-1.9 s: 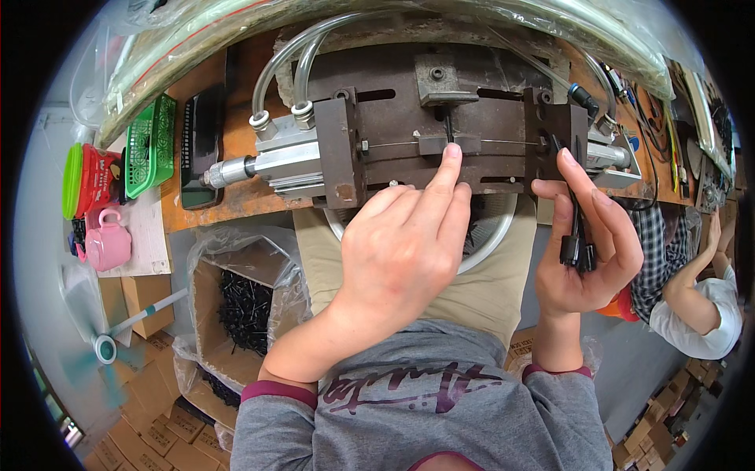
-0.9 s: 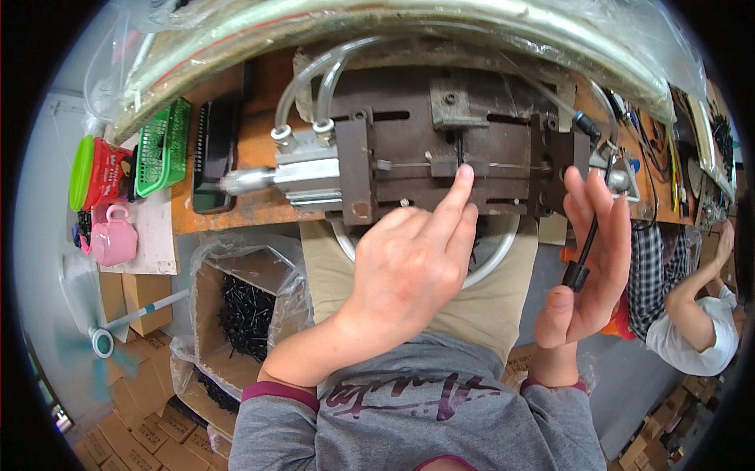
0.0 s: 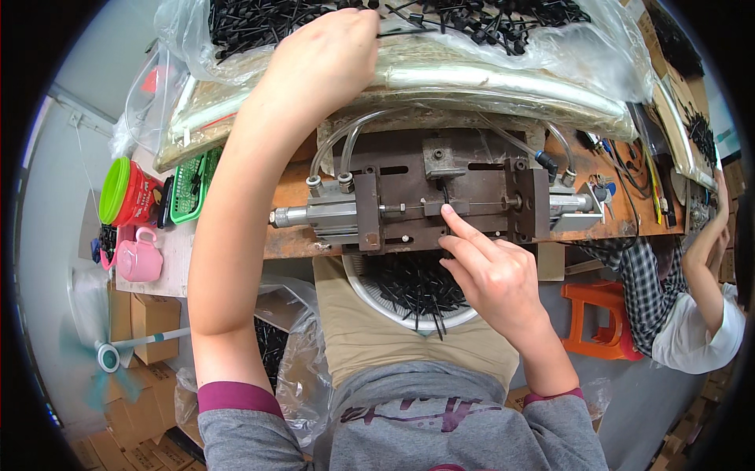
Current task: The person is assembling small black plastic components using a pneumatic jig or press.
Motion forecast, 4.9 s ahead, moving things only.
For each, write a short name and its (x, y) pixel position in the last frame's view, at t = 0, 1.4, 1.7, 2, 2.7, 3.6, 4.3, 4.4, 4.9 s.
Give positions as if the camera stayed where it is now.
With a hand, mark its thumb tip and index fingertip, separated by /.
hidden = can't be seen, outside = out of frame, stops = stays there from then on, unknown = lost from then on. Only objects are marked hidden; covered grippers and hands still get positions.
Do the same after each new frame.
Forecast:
bunch of black plastic stems: (389, 32) (384, 301) (422, 276) (439, 265) (426, 281) hidden hidden hidden hidden
black plastic stem: hidden hidden hidden hidden (465, 221) (448, 217) hidden hidden hidden
black plastic stem: hidden hidden hidden hidden hidden (431, 205) (449, 196) (450, 196) hidden
bunch of black plastic stems: hidden hidden hidden hidden hidden hidden (516, 36) (529, 36) (458, 1)
left hand: (367, 41)/(354, 44) (389, 303)/(405, 315) (425, 273)/(445, 288) (437, 264)/(456, 275) (431, 263)/(446, 254) (437, 281)/(432, 253) (450, 265)/(448, 246) (451, 265)/(450, 247) (469, 308)/(468, 289)
right hand: (451, 264)/(456, 251) (437, 384)/(433, 367) (438, 343)/(435, 319) (449, 317)/(444, 297) (462, 276)/(462, 253) (544, 11)/outside (534, 52)/(514, 30) (543, 51)/(525, 29) (479, 26)/(475, 9)

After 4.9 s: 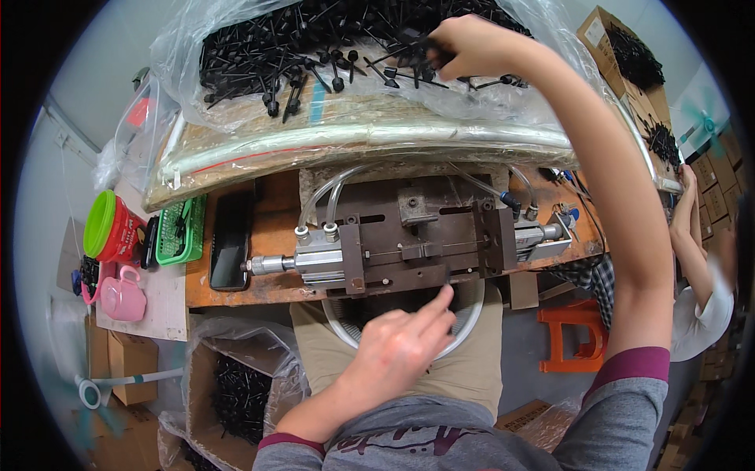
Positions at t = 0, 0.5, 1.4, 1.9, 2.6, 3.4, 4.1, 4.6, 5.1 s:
bunch of black plastic stems: (431, 53) (409, 97) (466, 18) (460, 237) (534, 269) (479, 316) (524, 277) (478, 314) (493, 292)
black plastic stem: hidden hidden hidden hidden (414, 267) (423, 243) hidden hidden hidden
left hand: (449, 340)/(447, 323) (454, 371)/(462, 328) (431, 320)/(423, 279) (411, 278)/(407, 233) (428, 325)/(424, 293) (450, 309)/(461, 269) (429, 312)/(431, 291) (466, 336)/(460, 303) (433, 319)/(432, 294)
right hand: (448, 77)/(446, 60) (441, 108)/(421, 84) (442, 38)/(434, 36) (429, 261)/(425, 265) (505, 266)/(499, 253) (458, 343)/(459, 326) (501, 281)/(501, 264) (467, 304)/(465, 280) (475, 282)/(481, 258)

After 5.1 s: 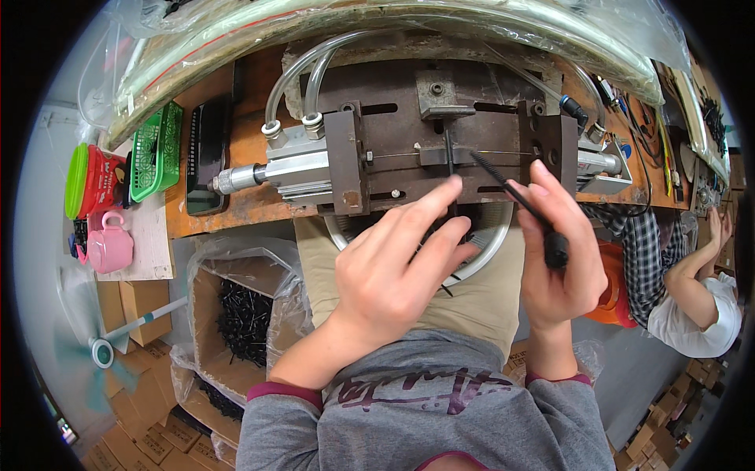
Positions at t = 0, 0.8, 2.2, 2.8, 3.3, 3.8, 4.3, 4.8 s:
bunch of black plastic stems: (543, 230) (492, 238) hidden hidden hidden hidden hidden hidden
black plastic stem: hidden hidden (446, 189) (451, 140) (452, 143) hidden hidden hidden
bunch of black plastic stems: hidden hidden hidden outside hidden (538, 140) (574, 198) (554, 211)
black plastic stem: hidden hidden hidden hidden hidden (473, 155) (449, 145) (453, 167)
left hand: (456, 250)/(458, 218) (492, 301)/(500, 247) (454, 250)/(449, 215) (452, 225)/(452, 204) (458, 236)/(458, 211) (432, 243)/(443, 197) (449, 229)/(453, 206) (463, 282)/(491, 251)
right hand: (518, 209)/(535, 179) (496, 228)/(505, 187) (553, 6)/outside outside unknown

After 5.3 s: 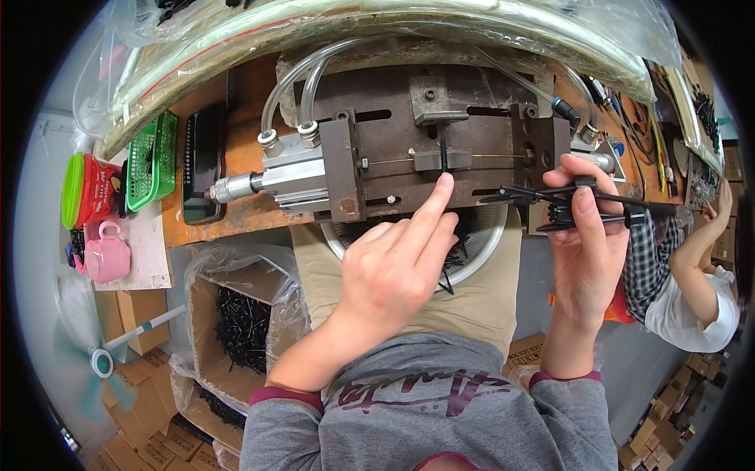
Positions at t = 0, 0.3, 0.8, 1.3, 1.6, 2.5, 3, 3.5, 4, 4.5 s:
bunch of black plastic stems: (572, 206) (579, 221) (543, 297) (555, 225) (568, 226) (553, 231) (558, 235) (521, 246) (527, 237) (602, 258)
black plastic stem: hidden hidden (494, 257) (443, 155) (442, 153) hidden hidden hidden hidden hidden
black plastic stem: hidden hidden hidden hidden hidden (452, 192) (444, 149) hidden hidden hidden
black plastic stem: hidden hidden hidden hidden hidden hidden hidden (507, 197) (480, 201) (443, 148)
left hand: (447, 245)/(446, 221) (453, 233)/(451, 205) (494, 297)/(488, 244) (443, 234)/(449, 211) (442, 232)/(448, 208) (440, 259)/(453, 228) (440, 236)/(448, 210) (474, 290)/(495, 251) (460, 275)/(463, 236) (440, 231)/(446, 209)
right hand: (578, 191)/(564, 153) (555, 223)/(574, 176) (495, 257)/(507, 225) (542, 225)/(536, 203) (557, 221)/(545, 213) (548, 217)/(520, 211) (555, 233)/(549, 218) (518, 234)/(492, 234) (516, 243)/(484, 234) (570, 246)/(592, 229)

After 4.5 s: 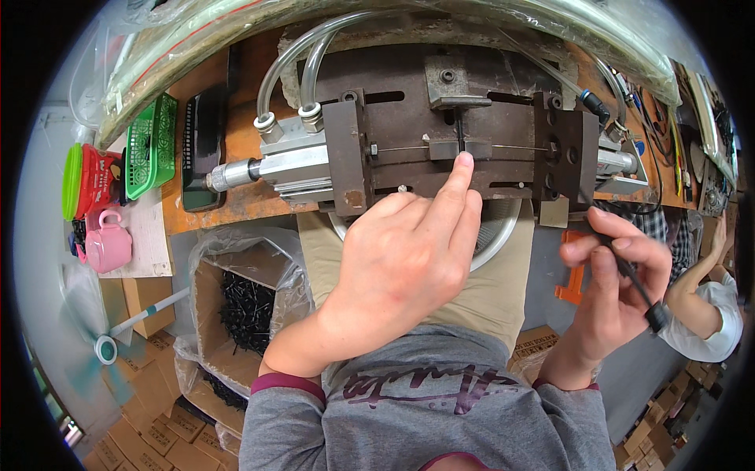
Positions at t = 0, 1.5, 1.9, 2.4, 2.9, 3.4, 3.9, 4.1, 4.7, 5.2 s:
bunch of black plastic stems: (623, 268) (525, 194) (457, 135) hidden hidden hidden hidden hidden hidden hidden
black plastic stem: hidden hidden outside (490, 73) (461, 153) (461, 132) hidden hidden hidden hidden
bunch of black plastic stems: hidden hidden hidden hidden hidden hidden hidden (610, 93) (622, 156) (596, 203)
left hand: (454, 225)/(462, 202) (461, 135)/(451, 74) outside (458, 178)/(499, 125) (458, 251)/(469, 221) (457, 225)/(463, 199) (478, 224)/(471, 130) (492, 250)/(488, 133) (455, 254)/(472, 218) (479, 245)/(485, 211)
right hand: (591, 252)/(616, 237) (514, 244)/(524, 220) (477, 228)/(473, 211) unknown

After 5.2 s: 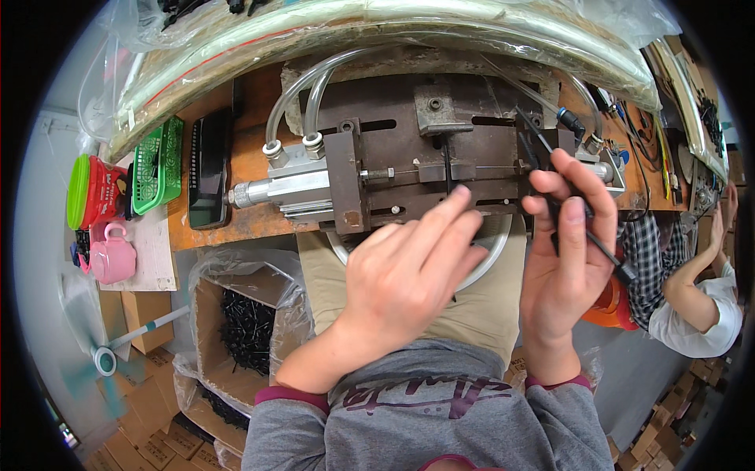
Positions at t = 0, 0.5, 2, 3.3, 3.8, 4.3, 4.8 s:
bunch of black plastic stems: (572, 212) (574, 216) (591, 293) hidden hidden hidden hidden
black plastic stem: hidden hidden hidden (464, 206) (447, 156) (452, 150) hidden
left hand: (467, 258)/(470, 226) (461, 276)/(480, 242) (447, 248)/(451, 216) (455, 289)/(461, 263) (452, 242)/(453, 221) (451, 238)/(452, 219) (485, 268)/(483, 217)
right hand: (575, 207)/(572, 159) (579, 221)/(578, 169) (575, 271)/(557, 193) outside outside outside outside

